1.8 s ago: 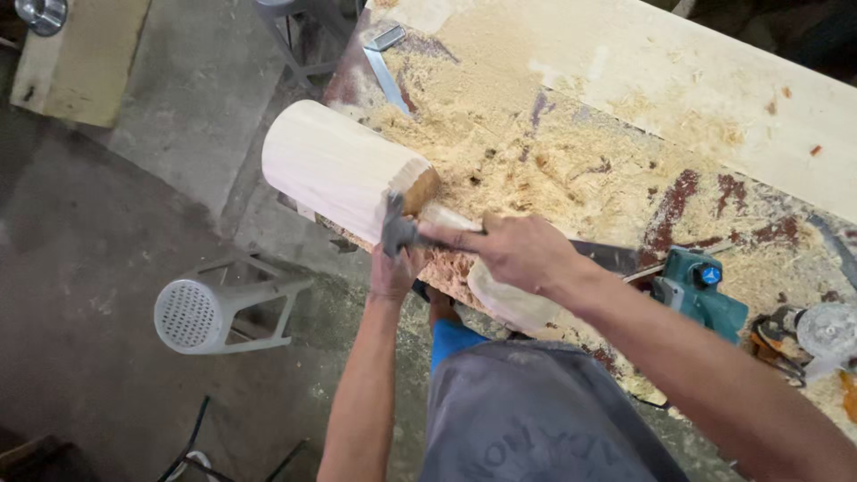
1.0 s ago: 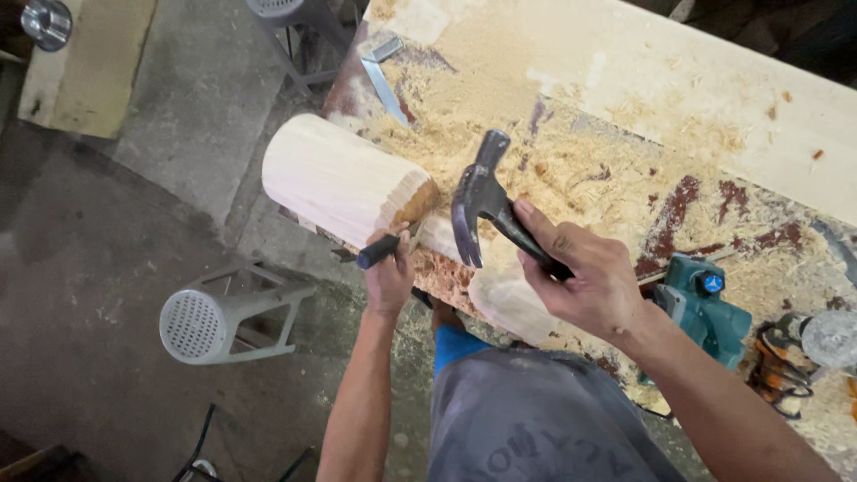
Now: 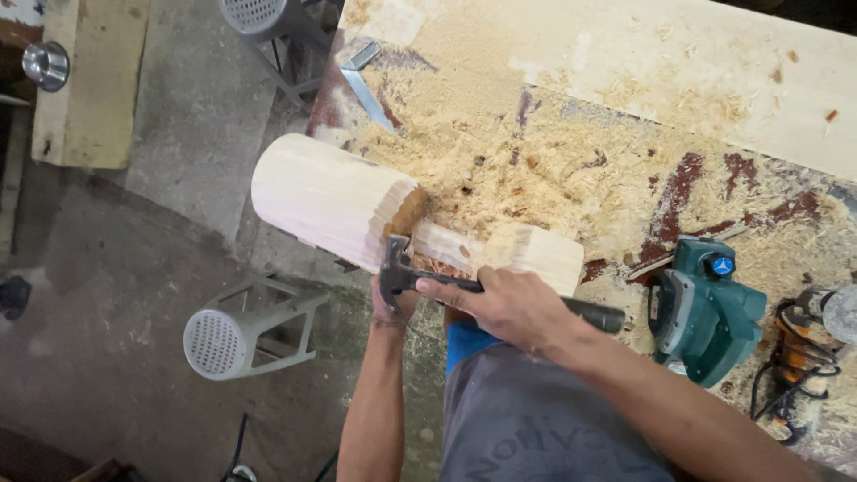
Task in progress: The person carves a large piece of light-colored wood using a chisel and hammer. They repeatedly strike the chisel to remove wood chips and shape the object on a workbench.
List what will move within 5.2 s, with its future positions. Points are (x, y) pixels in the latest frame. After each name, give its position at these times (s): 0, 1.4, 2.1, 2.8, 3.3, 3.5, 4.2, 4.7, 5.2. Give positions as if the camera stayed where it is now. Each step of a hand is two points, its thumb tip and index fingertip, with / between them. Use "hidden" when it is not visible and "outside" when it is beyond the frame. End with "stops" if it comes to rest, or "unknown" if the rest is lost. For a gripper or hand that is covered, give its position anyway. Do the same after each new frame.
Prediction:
black claw hammer: (475, 291) (445, 219) (468, 221) (485, 247) (499, 231) (501, 237) (505, 244) (510, 255) (545, 236)
left hand: (418, 268)/(411, 251) (396, 228)/(388, 206) (402, 233)/(396, 227) (404, 238)/(401, 218) (409, 230)/(408, 228) (408, 232)/(400, 229) (409, 233)/(409, 223) (409, 236)/(408, 225) (367, 243)/(355, 242)
right hand: (458, 321)/(423, 296) (462, 255)/(409, 208) (450, 245)/(388, 218) (480, 258)/(413, 237) (495, 257)/(453, 211) (482, 251)/(425, 217) (493, 251)/(438, 220) (492, 262)/(443, 225) (541, 258)/(536, 207)

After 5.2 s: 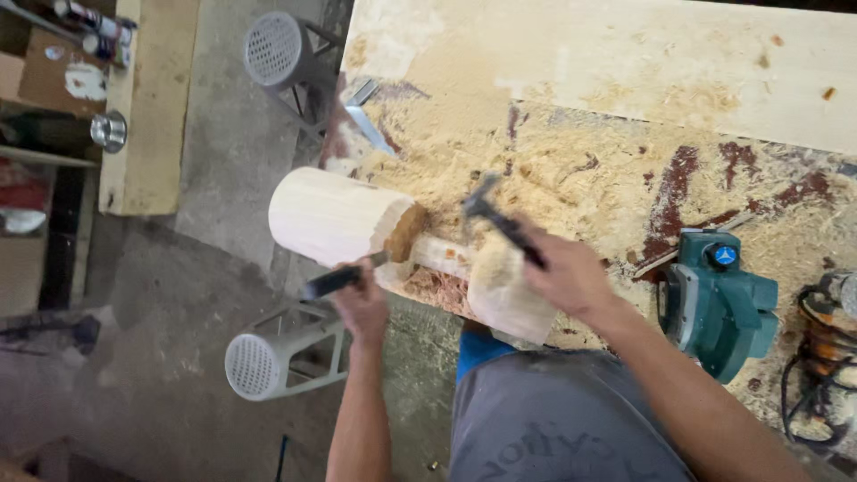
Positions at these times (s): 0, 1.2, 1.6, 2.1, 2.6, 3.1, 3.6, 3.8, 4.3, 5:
black claw hammer: (525, 244) (557, 258) (557, 258) (557, 258) (623, 270) (632, 260) (538, 182) (444, 148) (388, 131) (355, 121)
dark-handled chisel: (355, 272) (294, 254) (294, 227) (308, 228) (264, 249) (322, 271) (375, 217) (373, 212) (381, 209) (367, 216)
large pale carved wood piece: (404, 244) (427, 261) (422, 274) (408, 267) (406, 247) stops
left hand: (368, 263)/(357, 263) (298, 241)/(308, 244) (301, 222)/(293, 226) (317, 215)/(313, 204) (264, 233)/(280, 234) (334, 262)/(325, 264) (394, 223)/(373, 213) (392, 218)/(371, 208) (399, 225)/(375, 206) (388, 219)/(370, 207)
right hand: (529, 266)/(521, 216) (625, 320)/(600, 294) (616, 296)/(593, 292) (585, 298)/(604, 285) (636, 313)/(670, 291) (629, 278)/(658, 267) (538, 210)/(561, 208) (457, 179)/(480, 163) (392, 151)/(328, 141) (376, 148)/(339, 105)

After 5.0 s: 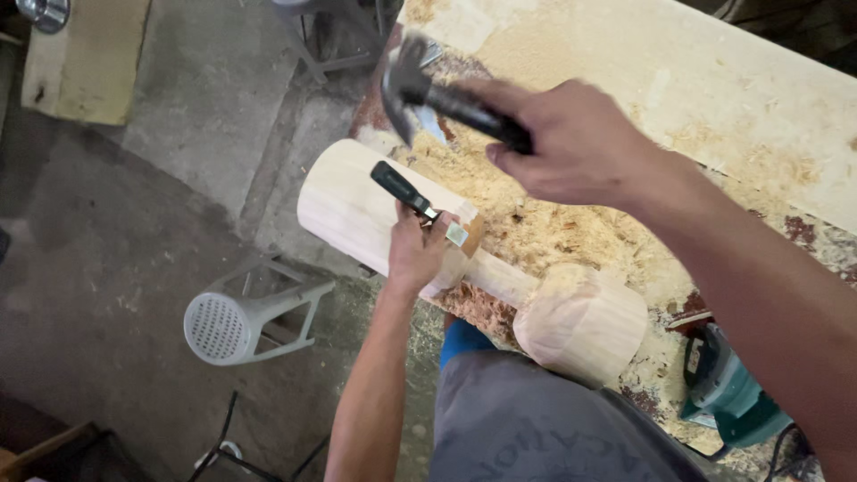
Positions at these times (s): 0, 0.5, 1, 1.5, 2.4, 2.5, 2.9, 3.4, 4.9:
black claw hammer: (509, 131) (457, 141) (531, 180) (492, 169) (578, 211) (584, 218) (547, 191) (491, 177) (574, 269)
dark-handled chisel: (422, 206) (427, 220) (433, 228) (437, 233) (431, 265) (417, 242) (426, 230) (432, 226) hidden
left hand: (448, 216)/(425, 195) (441, 230)/(411, 199) (448, 232)/(436, 215) (453, 242)/(434, 226) (457, 265)/(451, 260) (437, 245)/(420, 233) (442, 238)/(414, 211) (447, 239)/(419, 211) (463, 267)/(459, 265)
right hand: (501, 157)/(461, 89) (466, 154)/(381, 105) (509, 184)/(410, 180) (484, 202)/(407, 137) (577, 223)/(500, 162) (573, 222)/(485, 169) (540, 202)/(440, 144) (495, 201)/(402, 144) (519, 257)/(476, 230)

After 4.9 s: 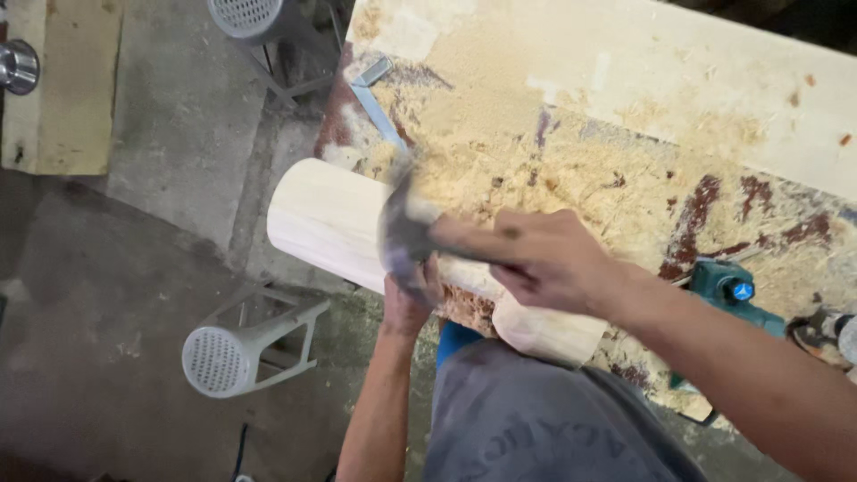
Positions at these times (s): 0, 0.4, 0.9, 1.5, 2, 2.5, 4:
black claw hammer: (495, 252) (561, 211) (470, 216) (370, 225) (376, 219) (356, 210) (471, 323)
dark-handled chisel: hidden (438, 309) (386, 251) (388, 248) (384, 258) (387, 247) hidden
left hand: (439, 273)/(435, 272) (458, 301)/(459, 290) (405, 252)/(388, 246) (411, 255)/(380, 238) (401, 257)/(381, 245) (409, 257)/(371, 235) (434, 267)/(427, 258)
right hand: (469, 252)/(413, 227) (563, 239)/(540, 169) (493, 234)/(409, 194) (369, 234)/(277, 233) (411, 225)/(291, 208) (385, 225)/(288, 221) (433, 307)/(356, 318)

